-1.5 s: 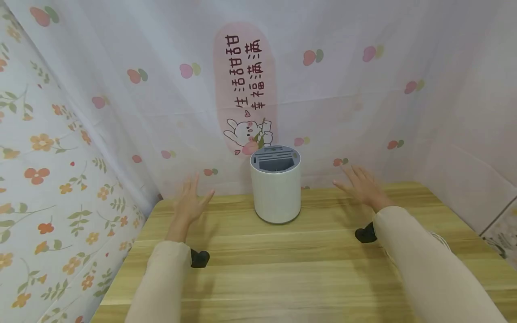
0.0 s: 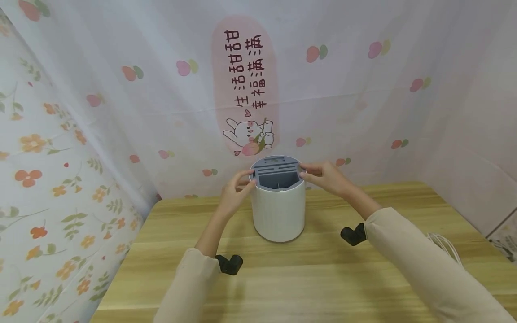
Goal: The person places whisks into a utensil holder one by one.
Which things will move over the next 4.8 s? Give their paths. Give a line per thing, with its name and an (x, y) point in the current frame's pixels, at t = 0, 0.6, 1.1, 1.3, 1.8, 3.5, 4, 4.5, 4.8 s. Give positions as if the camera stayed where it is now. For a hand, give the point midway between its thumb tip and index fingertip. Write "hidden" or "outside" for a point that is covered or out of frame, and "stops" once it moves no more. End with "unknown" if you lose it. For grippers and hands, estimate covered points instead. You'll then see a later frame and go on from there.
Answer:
white utensil holder with gray insert: (279, 201) (286, 221) (290, 234) (292, 239) (296, 250) stops
left hand: (258, 176) (263, 196) (265, 209) (267, 214) (268, 227) stops
right hand: (303, 171) (313, 189) (321, 203) (324, 208) (329, 220) (432, 271) (446, 299) (452, 313) (453, 313)

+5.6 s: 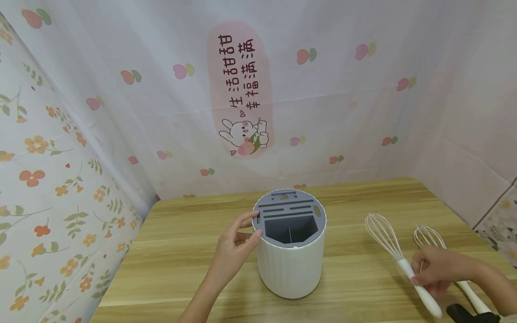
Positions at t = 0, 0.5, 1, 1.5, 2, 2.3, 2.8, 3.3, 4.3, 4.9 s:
white whisk: (402, 260) (377, 245) (358, 230) (321, 218) (277, 207) (262, 200) (248, 214) (255, 220) (269, 225) (283, 231)
right hand: (422, 282) (395, 268) (376, 251) (341, 237) (301, 224) (284, 215) (267, 226) (273, 235) (281, 232) (297, 225)

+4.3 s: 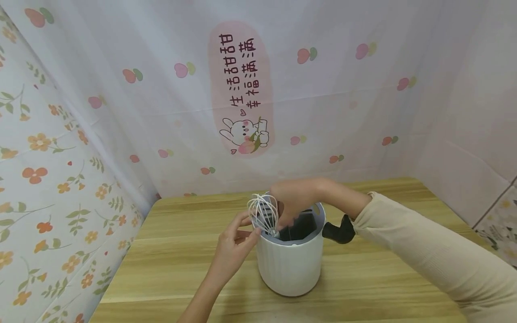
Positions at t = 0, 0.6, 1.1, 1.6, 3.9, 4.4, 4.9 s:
white whisk: (268, 222) (285, 231) stops
right hand: (280, 230) (296, 222) (322, 210) (373, 200) unknown

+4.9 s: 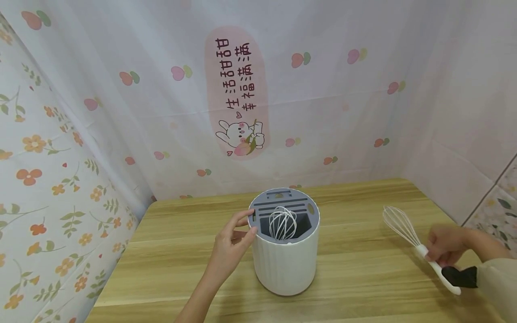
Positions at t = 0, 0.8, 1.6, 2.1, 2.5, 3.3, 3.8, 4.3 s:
white whisk: hidden (383, 228) (348, 223) (317, 212) (298, 196) (299, 205) (295, 215) (300, 214)

